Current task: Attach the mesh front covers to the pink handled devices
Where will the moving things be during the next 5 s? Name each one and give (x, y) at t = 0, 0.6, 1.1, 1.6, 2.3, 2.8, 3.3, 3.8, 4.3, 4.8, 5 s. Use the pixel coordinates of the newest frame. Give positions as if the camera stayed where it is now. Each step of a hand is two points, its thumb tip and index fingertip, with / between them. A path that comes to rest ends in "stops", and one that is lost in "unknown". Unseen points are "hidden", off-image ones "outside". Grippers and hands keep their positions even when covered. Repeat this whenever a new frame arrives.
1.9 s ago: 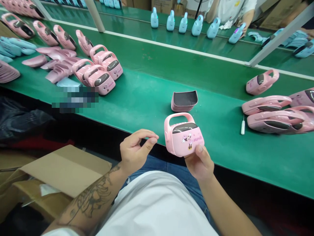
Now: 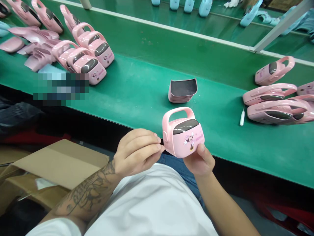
pink handled speaker: (183, 134) (182, 134) (181, 133) (165, 129) (172, 130) (185, 129) (186, 128) (204, 133) (209, 131) (199, 134) (213, 120)
left hand: (163, 147)/(162, 149) (165, 157)/(158, 170) (163, 152)/(163, 155) (141, 114)/(157, 117) (170, 148)/(170, 114) (181, 148)/(185, 119) (180, 147)/(185, 117) (183, 146)/(190, 117) (161, 117)/(162, 118) (125, 90)/(120, 84) (122, 91)/(122, 94)
right hand: (198, 142)/(187, 127) (199, 142)/(189, 123) (196, 144)/(186, 127) (158, 148)/(178, 121) (168, 147)/(178, 118) (182, 143)/(185, 119) (182, 140)/(185, 118) (209, 144)/(213, 128) (204, 147)/(232, 131) (192, 143)/(208, 123) (207, 122)/(213, 118)

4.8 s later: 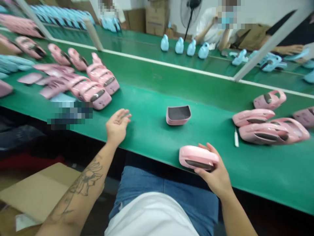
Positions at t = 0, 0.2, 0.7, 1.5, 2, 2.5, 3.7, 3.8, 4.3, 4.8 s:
pink handled speaker: (198, 159) (205, 145) (203, 87) (224, 90) stops
small white screwdriver: (236, 138) (236, 138) hidden hidden (236, 137) hidden (174, 150) stops
left hand: (129, 116)/(125, 110) (126, 116)/(126, 118) (128, 119)/(132, 116) (130, 116)/(131, 114) (130, 115)/(130, 113) (152, 134)/(152, 132) (169, 152)/(172, 150) (169, 152)/(172, 150) (170, 153)/(173, 151) (171, 154)/(174, 152)
right hand: (193, 167)/(206, 144) (205, 145)/(211, 140) (199, 90)/(211, 90) (225, 129)/(223, 127) (232, 140)/(234, 137) unknown

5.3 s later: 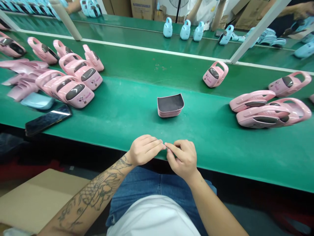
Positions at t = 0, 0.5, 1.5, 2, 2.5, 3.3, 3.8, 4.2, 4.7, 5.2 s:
pink handled speaker: (94, 58) (94, 58) (94, 58) (94, 58) (94, 58) (94, 58) (94, 58) (94, 58) (94, 58) (102, 56)
pink mesh front cover: (170, 103) (170, 103) (170, 103) (170, 103) (170, 103) (170, 103) (170, 103) (174, 100) (193, 107) (203, 101)
small white screwdriver: (167, 147) (166, 148) (166, 148) (166, 148) (165, 149) (215, 113) (230, 115) stops
left hand: (162, 149)/(164, 147) (162, 150)/(164, 147) (161, 151)/(165, 148) (161, 150)/(165, 147) (162, 152)/(165, 148) (155, 145)/(159, 143) (173, 115)/(171, 110) (170, 108)/(173, 110) (188, 119)/(191, 108) (116, 64)/(97, 62)
right hand: (169, 148)/(165, 145) (169, 148)/(165, 146) (168, 148)/(164, 146) (169, 148)/(165, 146) (168, 148)/(164, 146) (213, 115)/(212, 111) (188, 104)/(185, 103) (191, 103)/(187, 104) (209, 101)/(188, 99) (217, 98)/(189, 97)

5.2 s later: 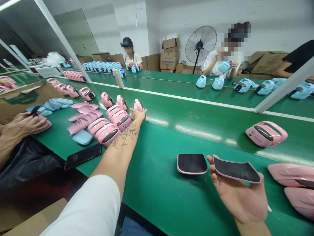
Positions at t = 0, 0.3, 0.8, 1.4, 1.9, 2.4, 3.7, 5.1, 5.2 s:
pink handled speaker: (138, 106) (144, 107) (156, 189) (183, 224) (189, 228) outside (176, 223) outside outside
pink mesh front cover: (236, 170) (245, 171) (260, 188) (230, 225) (199, 234) outside (179, 226) outside outside
small white screwdriver: (269, 208) (269, 208) (269, 208) (269, 208) (269, 208) (269, 208) (288, 203) (299, 225) (299, 225)
left hand: (147, 111)/(134, 109) (142, 105)/(144, 105) (140, 186)/(156, 168) (175, 230)/(178, 196) outside/(186, 201) outside/(203, 204) (171, 228)/(173, 195) outside/(186, 213) outside/(186, 214)
right hand: (256, 172)/(217, 158) (268, 172)/(228, 155) (296, 197)/(259, 182) outside/(228, 207) outside/(201, 206) outside/(234, 225) (282, 205)/(284, 196) outside/(203, 218) outside/(203, 218)

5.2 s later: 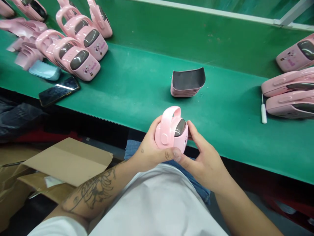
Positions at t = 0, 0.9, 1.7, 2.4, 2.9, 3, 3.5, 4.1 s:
pink handled speaker: (172, 131) (172, 129) (174, 124) (171, 122) (163, 122) (160, 121) (157, 128) (165, 132)
pink mesh front cover: (182, 139) (180, 135) (180, 128) (174, 122) (165, 119) (161, 119) (157, 131) (164, 142)
left hand: (184, 151)/(174, 115) (180, 134)/(176, 117) (175, 117)/(177, 116) (169, 109)/(178, 110) (156, 106)/(171, 108) (149, 108)/(166, 108) (139, 124)/(155, 118) (162, 150)/(163, 120)
right hand: (172, 154)/(188, 120) (177, 154)/(182, 118) (175, 145)/(179, 119) (179, 139)/(178, 117) (173, 129)/(180, 116) (177, 124)/(174, 130) (170, 138)/(160, 134) (162, 150)/(173, 120)

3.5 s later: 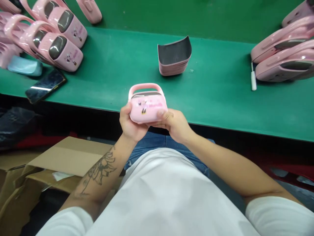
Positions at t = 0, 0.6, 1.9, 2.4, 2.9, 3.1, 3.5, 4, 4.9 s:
pink handled speaker: (148, 104) (155, 108) (161, 101) (158, 98) (159, 102) (160, 100) (158, 102) (158, 101) (186, 98)
pink mesh front cover: (148, 108) (156, 117) (166, 110) (164, 106) (164, 109) (161, 109) (163, 111) (162, 109) (185, 108)
left hand: (129, 102)/(145, 96) (155, 125)/(152, 95) (162, 124)/(165, 89) (149, 110)/(146, 105) (158, 113)/(154, 86) (164, 117)/(158, 86) (161, 119)/(164, 88) (162, 116)/(163, 87) (169, 90)/(182, 88)
right hand: (160, 109)/(152, 113) (155, 126)/(162, 95) (170, 110)/(173, 85) (170, 107)/(172, 84) (168, 107)/(171, 84) (165, 109)/(168, 87) (160, 110)/(165, 86) (158, 106)/(163, 86) (216, 94)/(189, 91)

